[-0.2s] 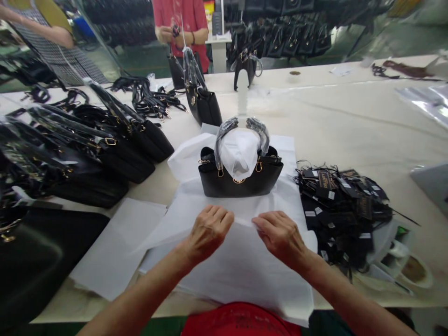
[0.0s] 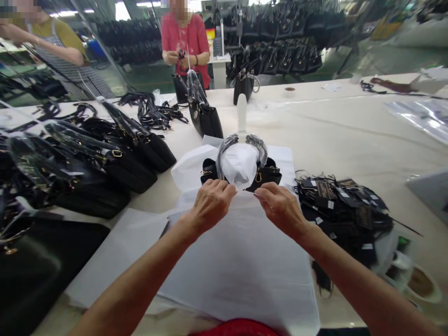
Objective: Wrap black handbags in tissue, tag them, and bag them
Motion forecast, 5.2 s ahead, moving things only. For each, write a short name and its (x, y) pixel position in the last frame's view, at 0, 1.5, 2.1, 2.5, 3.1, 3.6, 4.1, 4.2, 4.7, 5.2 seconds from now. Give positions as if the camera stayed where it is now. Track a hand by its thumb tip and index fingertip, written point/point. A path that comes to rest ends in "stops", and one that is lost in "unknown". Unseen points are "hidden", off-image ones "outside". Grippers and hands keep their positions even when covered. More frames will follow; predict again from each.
white tissue sheet: (239, 215) (238, 179) (238, 180) (236, 178) (233, 176) (231, 179) (233, 181) (225, 178) (229, 171) (231, 173)
left hand: (236, 193)/(232, 197) (235, 146)/(233, 150) (236, 147)/(234, 150) (243, 190)/(246, 174) (244, 173)/(247, 169) (235, 192)/(241, 191) (230, 192)/(239, 185) (229, 194)/(239, 186) (235, 198)/(250, 190) (237, 198)/(252, 190)
right hand: (259, 196)/(255, 196) (244, 164)/(242, 164) (243, 157)/(238, 158) (247, 156)/(246, 159) (237, 163)/(234, 167) (243, 181)/(238, 182) (273, 220)/(262, 213) (307, 240)/(298, 230) (406, 278)/(400, 284) (410, 317)/(393, 310)

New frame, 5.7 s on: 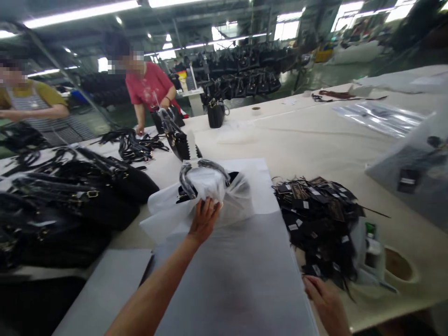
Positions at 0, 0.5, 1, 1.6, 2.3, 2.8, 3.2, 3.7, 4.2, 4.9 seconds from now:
black hang tag with string: hidden hidden hidden hidden hidden hidden (367, 234) (325, 262) (312, 307) (286, 301)
left hand: (213, 214)/(221, 204) (213, 217)/(218, 207) (210, 214)/(216, 201) (212, 214)/(217, 200) (213, 259)/(217, 244) (242, 264)/(248, 251) (284, 253)/(290, 246) (319, 246)/(324, 247) (323, 274)/(320, 270) (287, 259)/(289, 267)
right hand: (307, 283)/(305, 283) (215, 203)/(217, 210) (215, 204)/(217, 210) (255, 216)/(256, 219) (332, 210)/(326, 211) (362, 204)/(354, 205) (384, 210)/(372, 209) (361, 242)/(347, 238) (333, 242)/(324, 239) (312, 257)/(308, 248)

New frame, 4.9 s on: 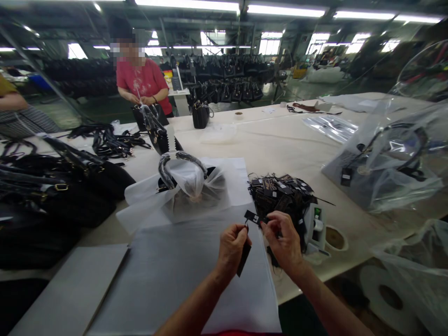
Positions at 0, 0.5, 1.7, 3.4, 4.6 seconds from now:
black hang tag with string: (244, 258) (233, 253) (181, 203) (186, 209) (185, 201)
left hand: (247, 229)/(249, 235) (230, 234)/(233, 235) (185, 210)/(188, 205) unknown
right hand: (263, 223)/(262, 219) (232, 226)/(231, 225) (178, 189)/(180, 193) (179, 184)/(178, 185) (177, 191)/(181, 191)

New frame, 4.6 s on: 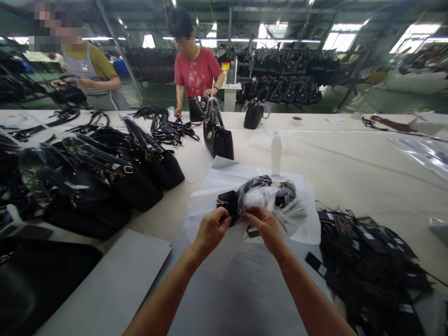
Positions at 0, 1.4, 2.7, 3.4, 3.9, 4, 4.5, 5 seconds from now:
black hang tag with string: (253, 231) (240, 240) (239, 235) (234, 235) (234, 235) (234, 235) (233, 234) (228, 231)
left hand: (229, 219)/(228, 222) (223, 249)/(223, 255) (237, 273)/(235, 252) (230, 261)/(235, 249) (229, 243)/(232, 243) (228, 242)/(231, 243) (226, 241)/(229, 243) (219, 235)/(224, 236)
right hand: (245, 214)/(246, 213) (240, 260)/(238, 256) (237, 244)/(236, 243) (236, 243)/(225, 248) (230, 247)/(233, 251) (230, 247)/(232, 250) (230, 247)/(231, 249) (230, 247)/(236, 256)

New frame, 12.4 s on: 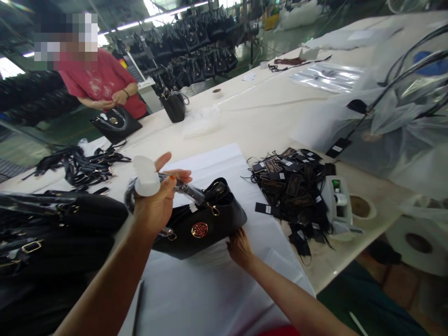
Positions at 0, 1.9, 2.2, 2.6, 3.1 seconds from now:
left hand: (178, 176)/(175, 159) outside/(273, 324) outside/(279, 327) outside/(266, 323) outside
right hand: (227, 243)/(226, 234) (346, 241)/(339, 230) (360, 202)/(359, 206) (326, 234)/(327, 236) outside

